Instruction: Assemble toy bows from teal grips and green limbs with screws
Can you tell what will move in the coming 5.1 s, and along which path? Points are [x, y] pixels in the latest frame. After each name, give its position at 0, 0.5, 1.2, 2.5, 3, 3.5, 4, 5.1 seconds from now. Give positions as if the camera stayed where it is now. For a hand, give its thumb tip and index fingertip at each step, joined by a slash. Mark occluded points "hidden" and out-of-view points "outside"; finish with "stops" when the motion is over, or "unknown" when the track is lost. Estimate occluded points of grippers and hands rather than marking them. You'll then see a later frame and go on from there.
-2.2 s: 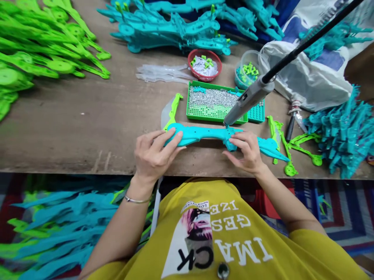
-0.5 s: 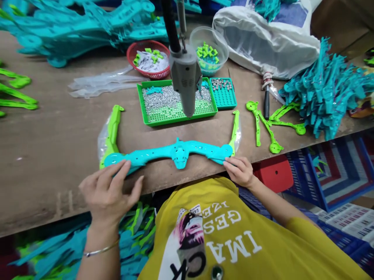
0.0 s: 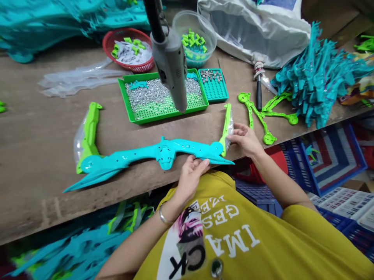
teal toy bow with green limbs: [165, 153] [155, 165] [151, 164] [145, 165] [186, 142] [173, 149] [171, 147] [158, 143]
left hand: [209, 158]/[204, 154] [210, 161]/[205, 151] [192, 161]/[188, 149] [209, 157]/[198, 148] [96, 200]/[92, 204] [84, 182]/[70, 176] [91, 178]/[76, 185] [199, 162]/[203, 161]
right hand: [226, 136]/[230, 125] [218, 162]/[222, 145] [211, 162]/[217, 150] [225, 144]/[229, 135] [245, 124]/[252, 110] [239, 126]/[248, 114] [234, 114]/[238, 110] [223, 130]/[230, 133]

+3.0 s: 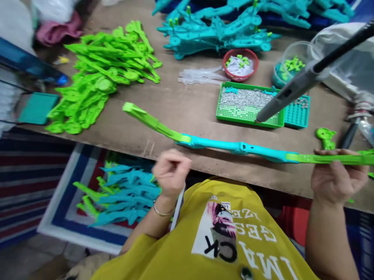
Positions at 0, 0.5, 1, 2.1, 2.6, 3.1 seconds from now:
teal toy bow with green limbs: [245, 149] [244, 151] [234, 148] [220, 139] [224, 137] [223, 153]
left hand: [190, 160]/[185, 161] [183, 144]/[175, 136] [192, 143]/[185, 144] [257, 173]/[254, 173] [174, 138]/[179, 141] [177, 143]/[184, 140]
right hand: [326, 163]/[344, 153] [316, 162]/[336, 155] [319, 148]/[321, 145] [286, 155]/[289, 162] [209, 142]/[206, 128] [179, 134]/[179, 124]

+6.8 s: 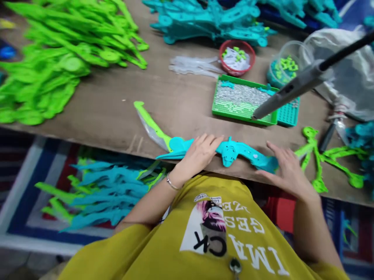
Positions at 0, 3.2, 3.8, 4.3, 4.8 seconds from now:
teal bow grip half shell: hidden hidden hidden [361, 148] [244, 144]
thin red and blue LED wire: hidden hidden hidden [351, 150] [262, 138]
right hand: [256, 169]/[264, 146] [373, 152]/[368, 144] unknown

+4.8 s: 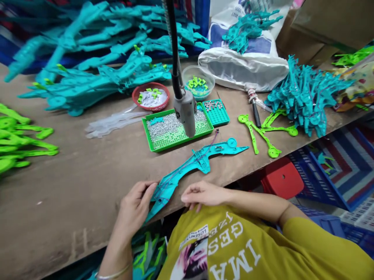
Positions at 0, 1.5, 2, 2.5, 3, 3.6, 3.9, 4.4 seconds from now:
thin red and blue LED wire: [196, 158] [196, 158] [196, 158] [187, 167] [227, 159] [208, 165] stops
left hand: [156, 185]/[158, 184] [185, 170]/[181, 158] [188, 174]/[182, 161] [215, 141]/[209, 136] [218, 176]/[221, 161] [205, 172]/[195, 151] stops
right hand: [180, 201]/[184, 199] [221, 103]/[218, 104] [219, 110]/[216, 110] [229, 137]/[229, 135] [227, 139]/[225, 138] [222, 144]/[218, 145] [217, 148]/[213, 150] [218, 147]/[213, 145]

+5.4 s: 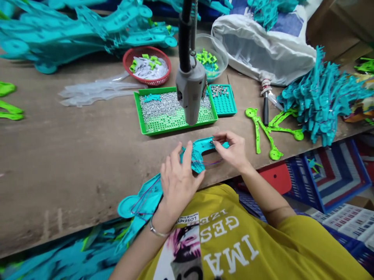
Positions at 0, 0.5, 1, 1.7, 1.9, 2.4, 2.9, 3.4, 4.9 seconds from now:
teal bow grip half shell: [195, 156] [196, 158] [196, 158] [182, 151] [179, 151] stops
thin red and blue LED wire: [209, 164] [209, 164] [209, 164] [209, 164] [203, 160] [210, 166] [199, 172] [176, 182] [95, 207]
left hand: [198, 167]/[190, 143] [200, 167]/[191, 143] [200, 167]/[191, 143] [188, 163]/[177, 136] [186, 162]/[175, 134] [212, 165]/[215, 159] [211, 161]/[213, 159] [195, 172]/[197, 164] [142, 170]/[149, 159]
right hand: [216, 142]/[212, 138] [214, 143]/[212, 142] [216, 142]/[213, 142] [234, 151]/[225, 145] [230, 158]/[225, 153] [217, 164]/[223, 153] [214, 160]/[221, 151] [214, 153]/[217, 149] [141, 180]/[151, 174]

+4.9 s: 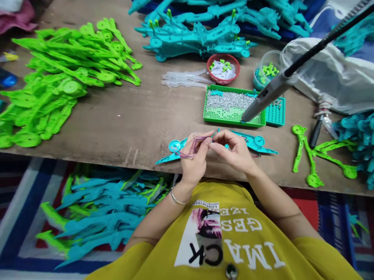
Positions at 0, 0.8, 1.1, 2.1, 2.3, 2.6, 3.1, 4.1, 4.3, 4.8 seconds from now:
teal bow grip half shell: [217, 138] [217, 138] [217, 138] [217, 138] [217, 138] [217, 138] [222, 140] [224, 142] stops
thin red and blue LED wire: [198, 144] [253, 154] [244, 162] [239, 165] [238, 168] [239, 166] [245, 157] [244, 161] [244, 161] [242, 163]
left hand: [211, 138]/[212, 134] [166, 131]/[162, 129] [196, 143]/[191, 138] [227, 155]/[230, 155] [224, 151]/[222, 153] [223, 149]/[219, 153] [217, 148]/[215, 147] [224, 140]/[222, 142] [223, 141]/[221, 143] [222, 150]/[220, 155]
right hand: [208, 144]/[212, 145] [361, 149]/[355, 155] [315, 155]/[317, 158] [227, 158]/[224, 162] [226, 161]/[224, 151] [226, 156]/[226, 153] [241, 137]/[236, 141] [238, 141]/[233, 143] [237, 141]/[232, 143] [230, 144]/[226, 147]

